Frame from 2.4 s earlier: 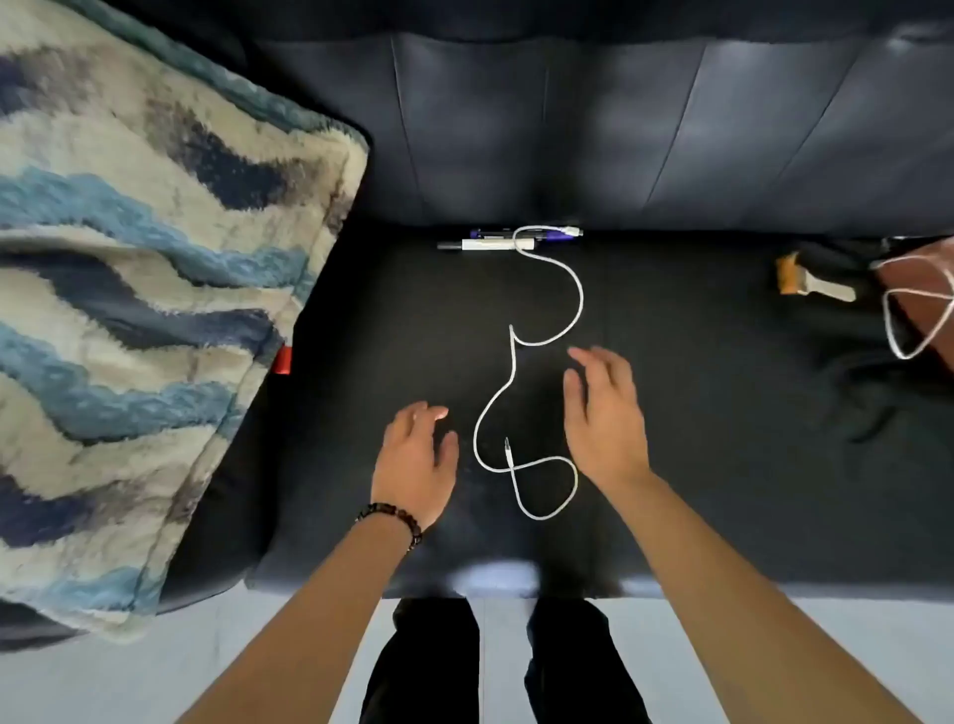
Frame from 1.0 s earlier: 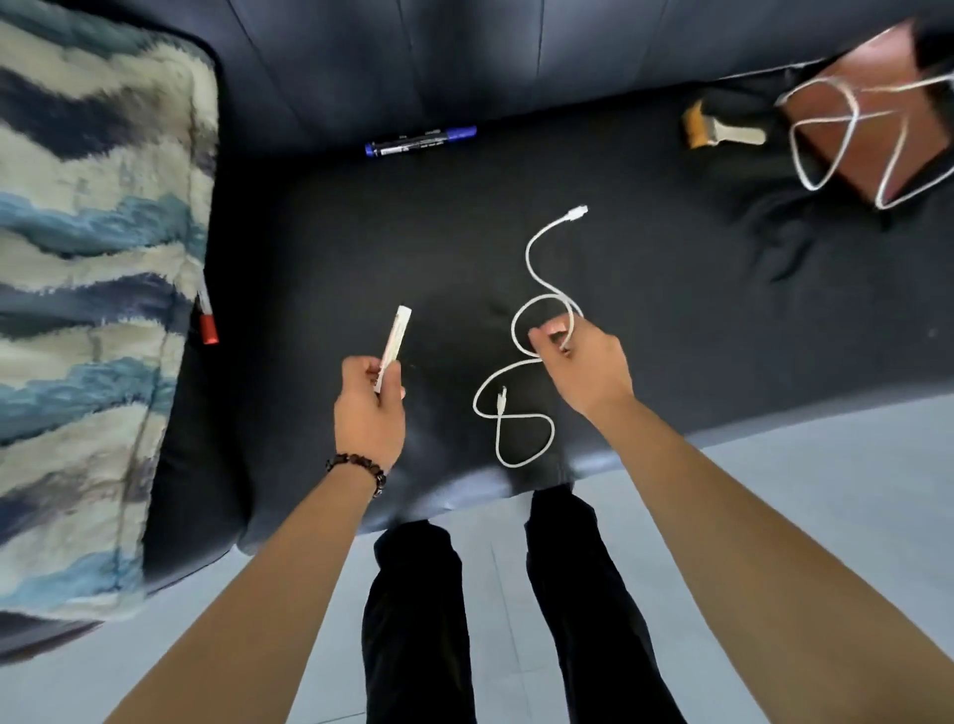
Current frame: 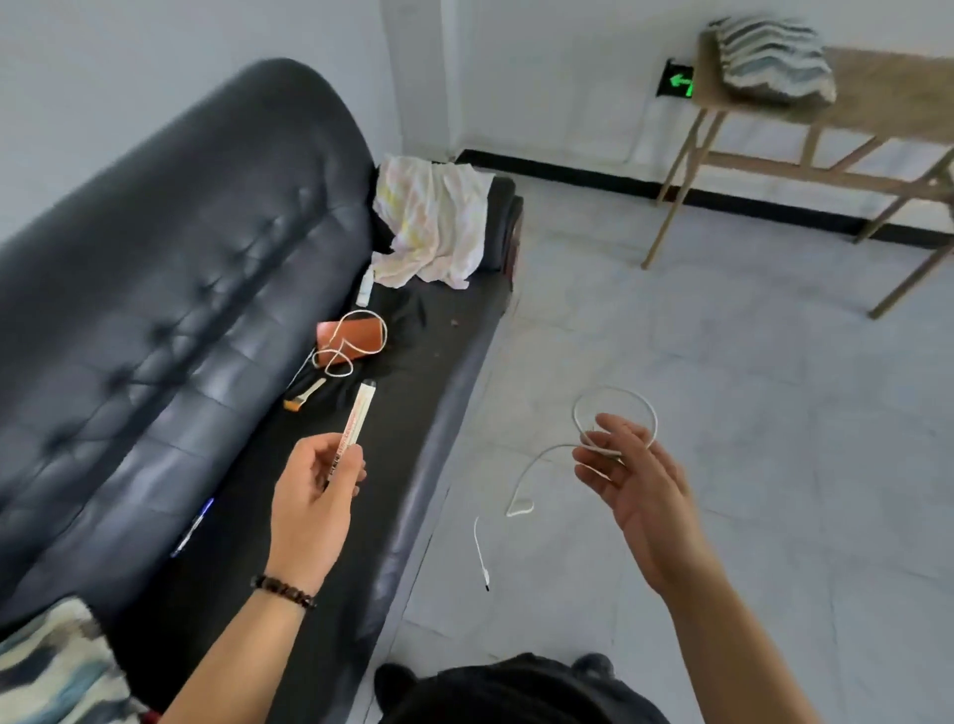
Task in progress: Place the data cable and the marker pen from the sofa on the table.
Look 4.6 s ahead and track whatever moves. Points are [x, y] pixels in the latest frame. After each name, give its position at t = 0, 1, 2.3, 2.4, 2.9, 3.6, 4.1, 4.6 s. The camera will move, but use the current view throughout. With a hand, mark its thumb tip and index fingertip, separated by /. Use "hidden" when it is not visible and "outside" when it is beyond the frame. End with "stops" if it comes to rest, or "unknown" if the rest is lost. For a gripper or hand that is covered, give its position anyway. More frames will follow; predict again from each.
thin white USB cable: [574, 445] outside outside outside outside outside outside outside
white marker with black cap: [352, 431] [903, 154] outside outside outside outside outside outside
left hand: [357, 450]/[355, 443] [877, 183]/[873, 180] outside outside outside outside outside outside
right hand: [613, 433]/[592, 426] outside outside outside outside outside outside outside

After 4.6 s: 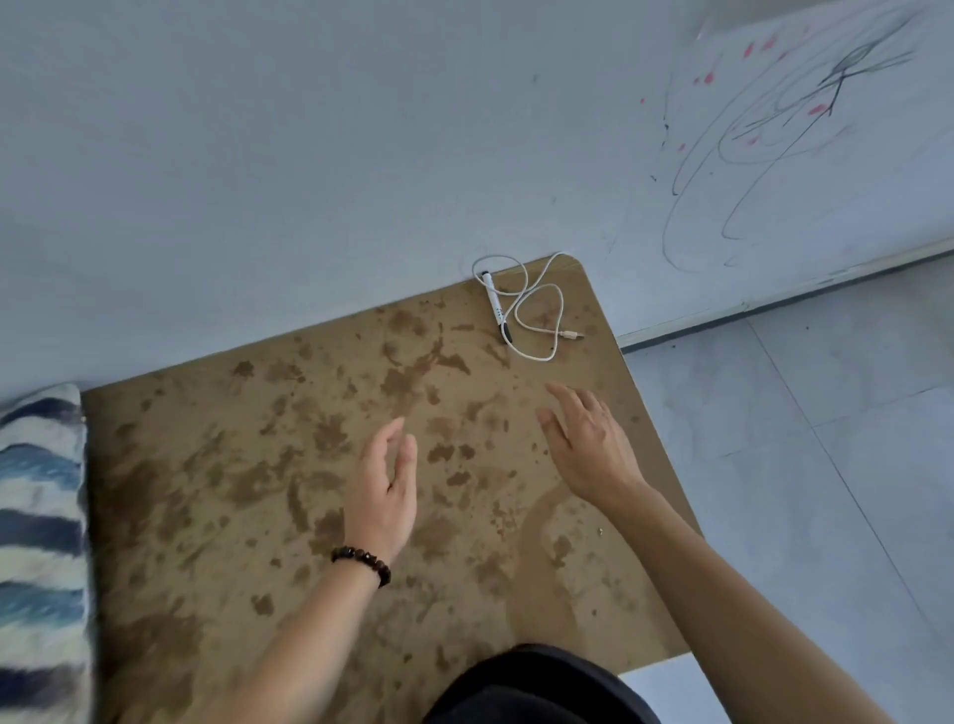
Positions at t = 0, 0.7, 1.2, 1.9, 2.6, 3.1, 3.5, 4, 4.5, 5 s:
left hand: [412, 436]/[406, 416] outside unknown
right hand: [547, 410]/[551, 387] outside outside unknown

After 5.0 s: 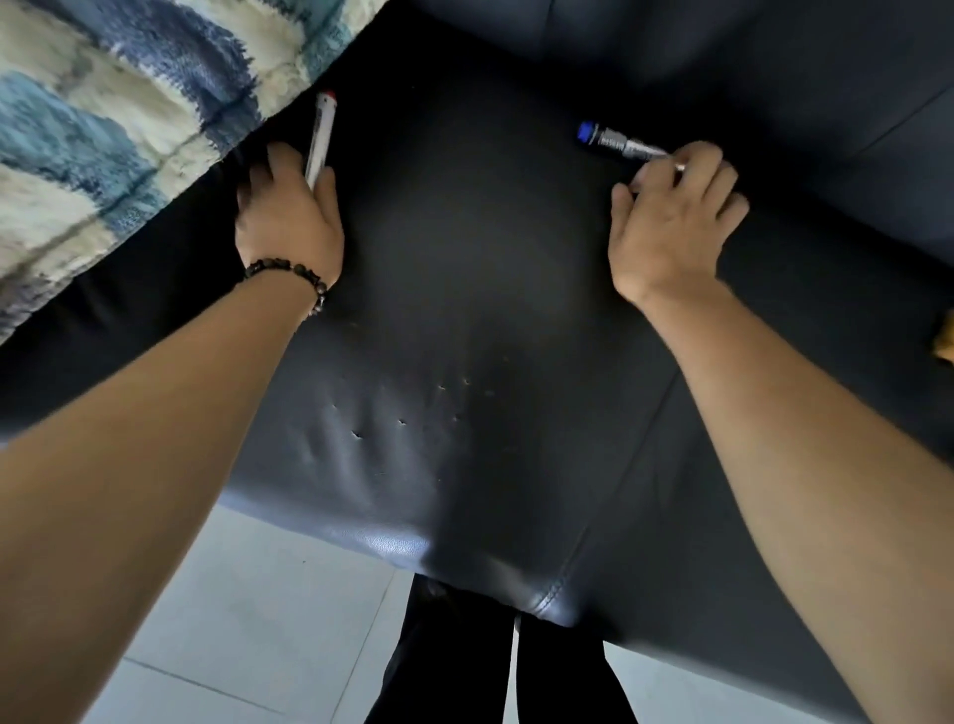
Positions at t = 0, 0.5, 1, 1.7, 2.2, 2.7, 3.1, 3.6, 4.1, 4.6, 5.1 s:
white marker with red cap: [319, 146] [340, 248] [343, 252] hidden hidden hidden hidden hidden hidden hidden hidden
dark marker with blue cap: [644, 151] [646, 131] [635, 151] hidden hidden hidden hidden hidden hidden hidden hidden
left hand: [322, 170]/[286, 162] [340, 271]/[315, 261] [345, 274]/[317, 265] unknown
right hand: [623, 190]/[649, 179] [597, 208]/[665, 127] [604, 165]/[648, 140] outside unknown

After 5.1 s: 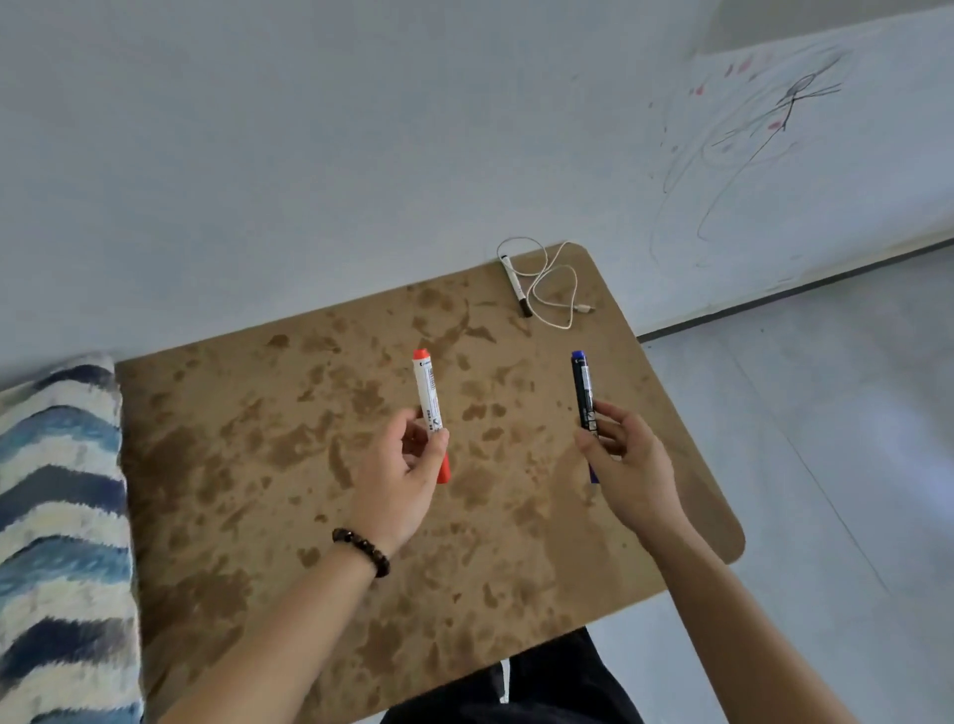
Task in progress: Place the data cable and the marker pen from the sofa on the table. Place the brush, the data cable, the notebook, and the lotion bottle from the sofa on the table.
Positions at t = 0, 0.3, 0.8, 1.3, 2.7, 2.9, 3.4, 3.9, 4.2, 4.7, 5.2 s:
white marker with red cap: [432, 415] [479, 339] [509, 289] stops
dark marker with blue cap: [587, 413] [573, 315] [526, 279] [541, 282] stops
left hand: [444, 428]/[443, 425] [485, 344]/[481, 346] [516, 324]/[502, 305] [456, 374]/[434, 352] unknown
right hand: [581, 427]/[591, 402] [568, 320]/[575, 308] [545, 310]/[535, 302] [573, 352]/[566, 335] outside unknown

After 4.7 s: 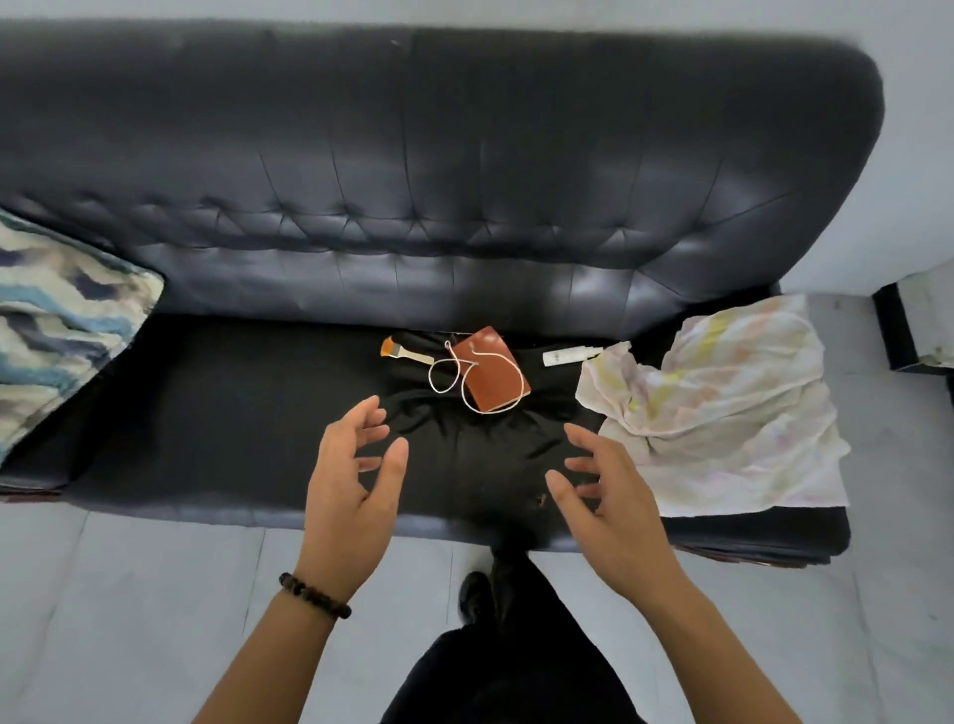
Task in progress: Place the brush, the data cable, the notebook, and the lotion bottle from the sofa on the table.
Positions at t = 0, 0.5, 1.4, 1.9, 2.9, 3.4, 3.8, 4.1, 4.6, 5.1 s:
wooden-handled brush: [404, 352] [404, 352] [407, 393] [381, 405] [267, 469] outside outside hidden hidden hidden
thick grey-white network cable: [473, 373] [473, 373] [457, 395] [489, 399] outside outside outside hidden hidden hidden
left hand: [399, 444]/[380, 401] [428, 372]/[420, 350] [398, 399]/[402, 391] [384, 407]/[388, 405] [262, 489]/[276, 469] outside outside unknown
right hand: [553, 476]/[566, 428] [500, 375]/[508, 353] [441, 398]/[451, 393] [494, 402]/[497, 406] outside outside unknown

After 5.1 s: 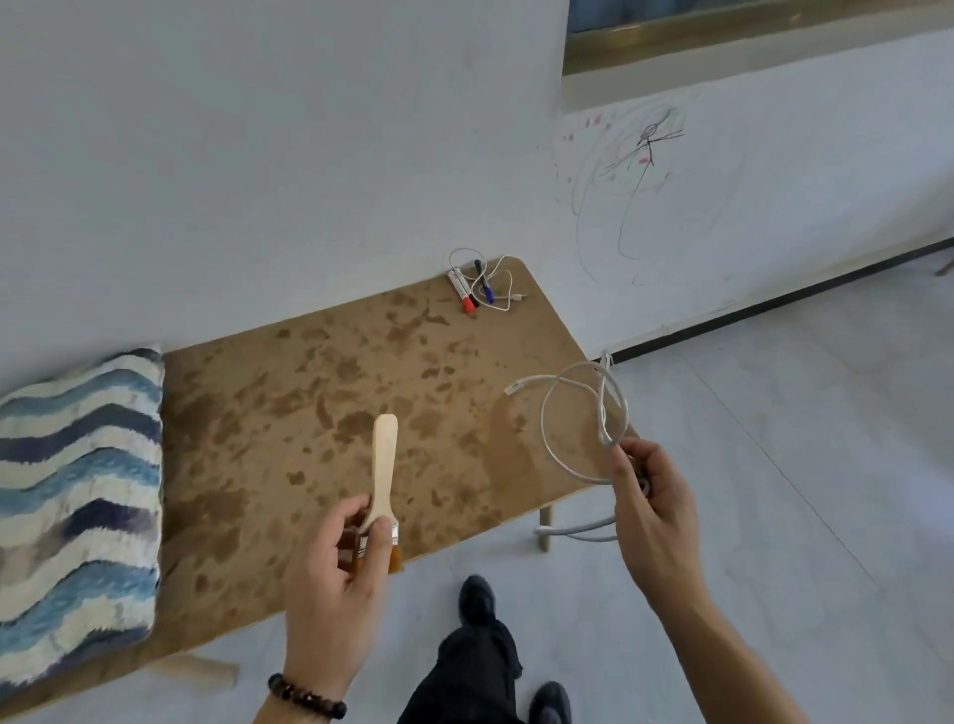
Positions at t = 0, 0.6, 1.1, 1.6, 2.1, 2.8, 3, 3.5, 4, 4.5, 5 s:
wooden-handled brush: [380, 502] [431, 289] [443, 300] [481, 323] [481, 323] [481, 323] hidden hidden hidden hidden hidden
thick grey-white network cable: [593, 442] [526, 275] [489, 320] [498, 330] [498, 330] [498, 330] [498, 330] hidden hidden hidden hidden
left hand: [388, 519]/[389, 506] [433, 299]/[433, 288] [446, 312]/[444, 303] [470, 335]/[474, 332] [437, 326]/[427, 323] [522, 678]/[467, 681] outside unknown
right hand: [613, 448]/[601, 455] [527, 245]/[524, 255] [492, 271]/[503, 278] [536, 319]/[533, 302] [570, 290]/[563, 287] [549, 449]/[529, 435] [521, 609]/[481, 596] outside unknown

